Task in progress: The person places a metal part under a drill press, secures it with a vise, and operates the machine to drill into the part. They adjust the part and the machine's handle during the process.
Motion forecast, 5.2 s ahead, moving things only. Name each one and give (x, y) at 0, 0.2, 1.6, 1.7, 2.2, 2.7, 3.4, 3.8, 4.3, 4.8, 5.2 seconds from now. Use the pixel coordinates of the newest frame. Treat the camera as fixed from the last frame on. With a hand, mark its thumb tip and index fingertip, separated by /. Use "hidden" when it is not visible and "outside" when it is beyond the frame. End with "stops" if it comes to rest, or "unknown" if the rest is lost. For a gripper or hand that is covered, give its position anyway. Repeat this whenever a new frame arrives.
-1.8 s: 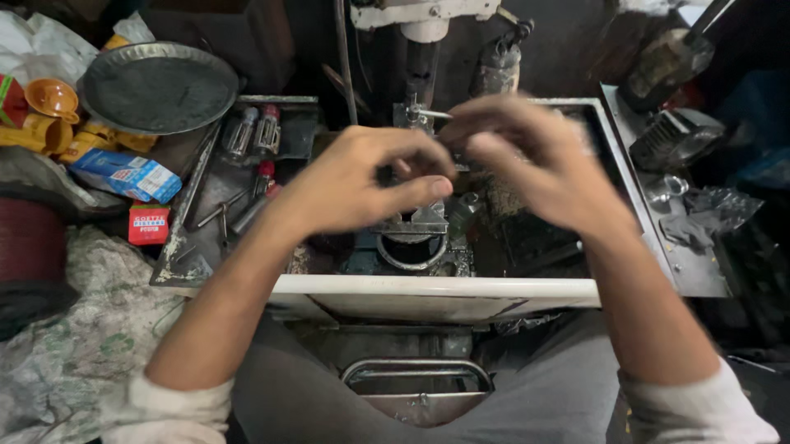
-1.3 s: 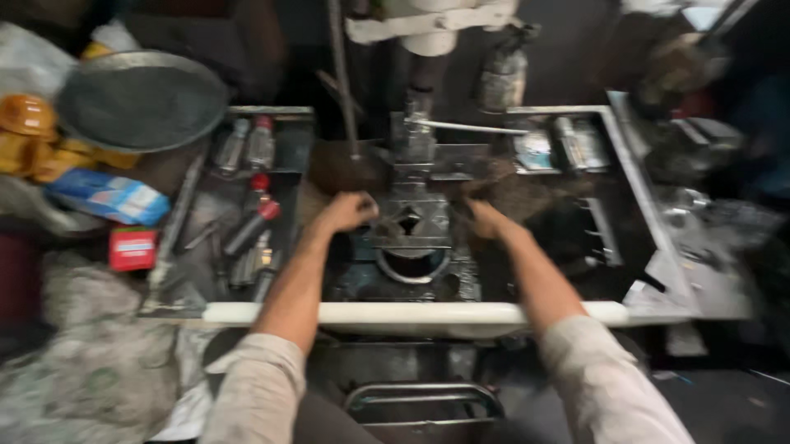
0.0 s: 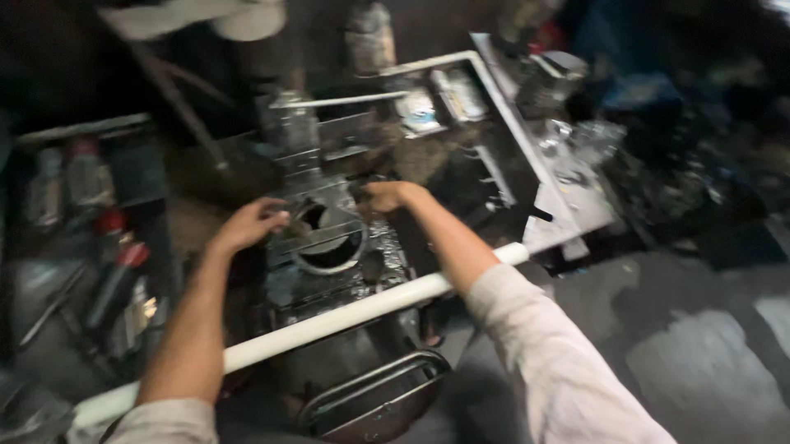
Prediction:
finned metal cylinder block: (548, 81) (548, 81) (532, 88) (503, 106) (345, 212) (348, 213) (311, 167) (309, 173) (312, 179) (304, 182) (298, 200)
left hand: (294, 212)/(294, 202) (289, 212)/(288, 203) (304, 207)/(302, 198) (309, 207)/(307, 196) (329, 234)/(327, 179) (337, 228)/(327, 182) (296, 173)/(307, 179) (295, 176)/(312, 187) (297, 183)/(280, 185) (290, 177)/(287, 181) (292, 188)/(288, 192)
right hand: (353, 215)/(355, 208) (356, 209)/(352, 209) (521, 81)/(540, 60) (496, 101)/(508, 83) (363, 193)/(358, 178) (374, 197)/(363, 183) (379, 314)/(353, 299) (386, 304)/(376, 296) (429, 290)/(419, 292) (381, 190)/(376, 199) (343, 193)/(344, 187)

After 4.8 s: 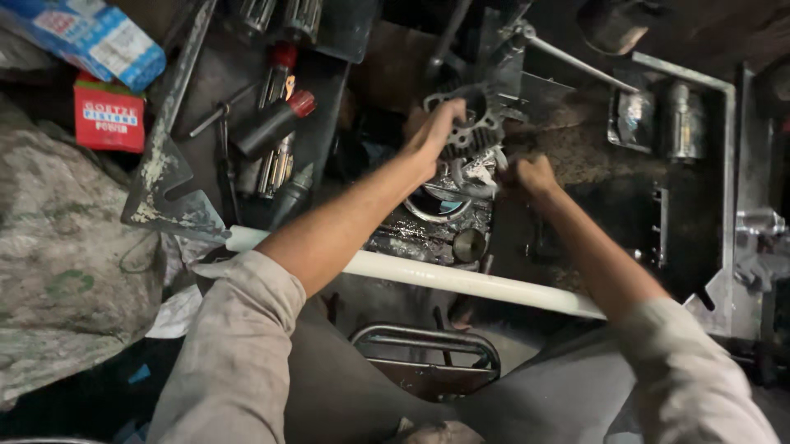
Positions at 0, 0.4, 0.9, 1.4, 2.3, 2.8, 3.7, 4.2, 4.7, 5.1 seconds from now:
finned metal cylinder block: (467, 121) (449, 135) (480, 139) (450, 136) (466, 141) (463, 144) (457, 144) (455, 143) (468, 147) (469, 148)
steel handle rod: (580, 63) (580, 63) (580, 63) (580, 63) (580, 63) (580, 63) (580, 63) (580, 63) (580, 63) outside
left hand: (462, 110)/(444, 109) (451, 120)/(434, 120) (451, 170)/(469, 98) (408, 144)/(455, 129) (451, 174)/(446, 96) (452, 177)/(446, 111) (441, 170)/(429, 130) (434, 167)/(434, 117) (470, 174)/(459, 150) (560, 94)/(527, 84)
right hand: (510, 167)/(499, 172) (473, 148)/(475, 142) (501, 98)/(462, 124) (448, 122)/(464, 113) (472, 133)/(477, 114) (497, 98)/(495, 43) (461, 143)/(478, 137) (461, 148)/(469, 142) (492, 63)/(535, 23) outside

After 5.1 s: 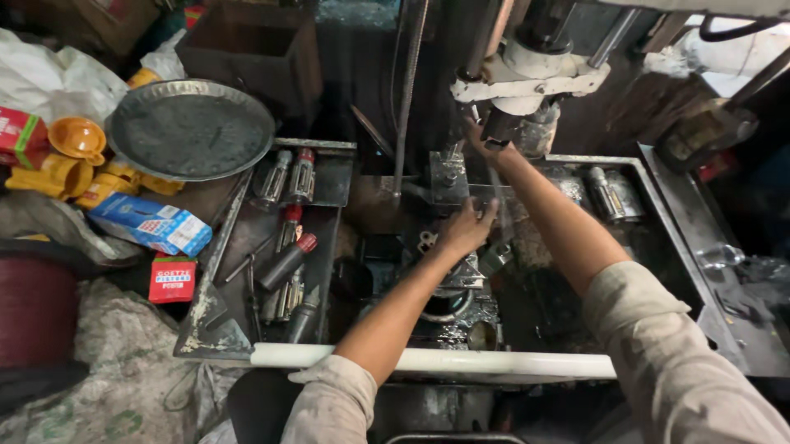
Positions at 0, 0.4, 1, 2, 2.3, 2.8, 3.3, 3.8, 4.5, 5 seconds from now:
steel handle rod: (475, 118) (425, 204) (416, 204) (421, 208) (424, 207) (424, 209) (466, 223) (514, 205) (514, 224) (509, 228)
left hand: (502, 194)/(479, 193) (423, 168)/(437, 184) (418, 161)/(431, 185) (413, 170)/(424, 187) (416, 173)/(426, 189) (418, 177)/(427, 192) (470, 203)/(465, 213) (463, 192)/(456, 193) (431, 254)/(400, 211) (431, 255)/(402, 241)
right hand: (453, 127)/(460, 125) (448, 168)/(455, 162) (441, 186)/(441, 174) (450, 249)/(465, 249) (446, 250)/(466, 247) (459, 262)/(470, 248) (481, 175)/(488, 161) (486, 180)/(490, 182) (472, 195)/(483, 190) (469, 206)/(480, 196)

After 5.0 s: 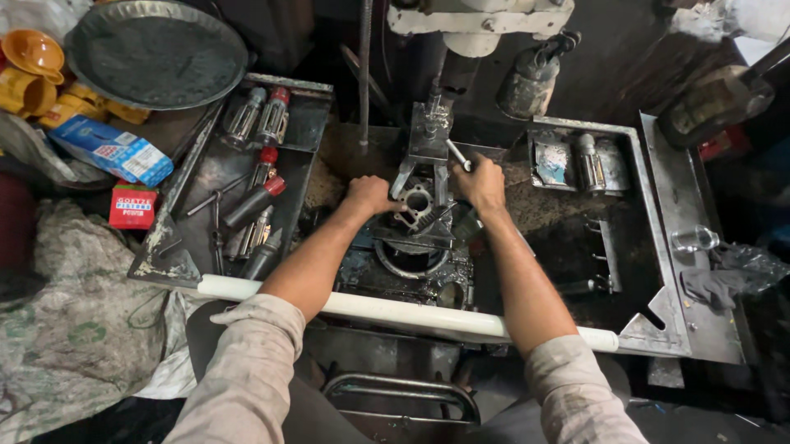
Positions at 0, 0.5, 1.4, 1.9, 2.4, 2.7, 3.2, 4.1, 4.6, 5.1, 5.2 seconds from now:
steel handle rod: (486, 191) (493, 178) (452, 112) (463, 117) stops
left hand: (410, 213)/(385, 196) (411, 225)/(394, 201) (417, 224)/(405, 202) (412, 221)/(399, 196) (405, 219)/(397, 190) (404, 219)/(401, 188) (406, 210)/(404, 180) (408, 214)/(407, 188) (417, 205)/(406, 191) (412, 211)/(409, 191) (407, 206)/(405, 185)
right hand: (455, 166)/(468, 157) (461, 149)/(474, 151) (441, 132)/(429, 116) (449, 210)/(454, 179) (436, 211)/(437, 199) (438, 211)/(438, 200) (437, 213)/(453, 202) (441, 215)/(443, 201) stops

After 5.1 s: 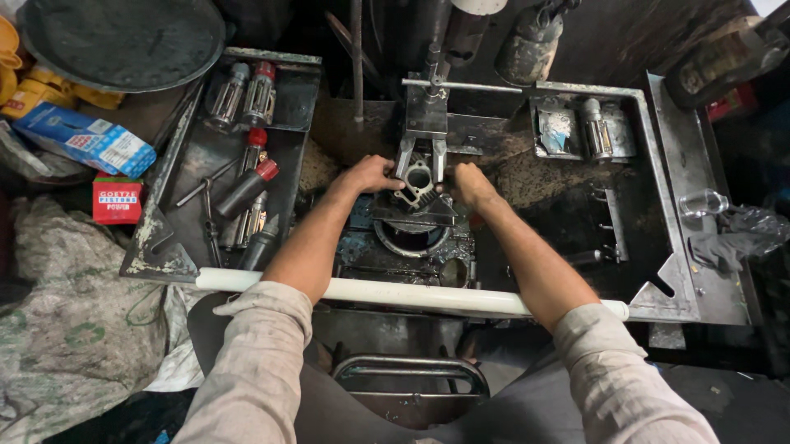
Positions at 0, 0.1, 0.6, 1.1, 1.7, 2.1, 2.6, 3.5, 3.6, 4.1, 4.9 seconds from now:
left hand: (411, 188)/(406, 168) (405, 184)/(402, 162) (362, 215)/(358, 217) (364, 214)/(361, 212) (376, 175)/(381, 190) (355, 177)/(375, 190) (362, 175)/(379, 190) (381, 192)/(364, 192) (386, 195)/(369, 194) (387, 191)/(372, 187) (394, 200)/(385, 180)
right hand: (441, 190)/(443, 179) (445, 191)/(442, 176) (449, 222)/(452, 226) (444, 230)/(453, 229) (445, 212)/(448, 205) (413, 222)/(422, 221) (421, 224)/(429, 227) (459, 207)/(461, 197) (466, 206)/(468, 194) (465, 192)/(464, 170) (448, 199)/(453, 190)

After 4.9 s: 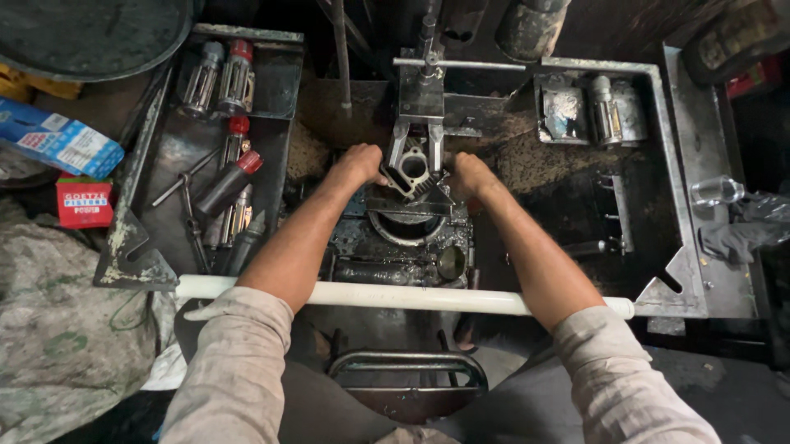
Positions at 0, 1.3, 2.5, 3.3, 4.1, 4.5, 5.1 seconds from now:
steel handle rod: (459, 64) (447, 64) (403, 110) (369, 88) (429, 59) (441, 55) (414, 68)
left hand: (389, 186)/(379, 165) (414, 180)/(394, 165) (396, 131)/(386, 122) (354, 97)/(346, 93) (424, 63)/(412, 61) (417, 41)/(392, 63) (342, 6)/(325, 13)
right hand: (446, 184)/(450, 174) (486, 76)/(470, 43) (460, 160)/(451, 149) (445, 169)/(449, 156) (451, 160)/(457, 152) (459, 132)/(469, 110) (438, 59)/(450, 34)

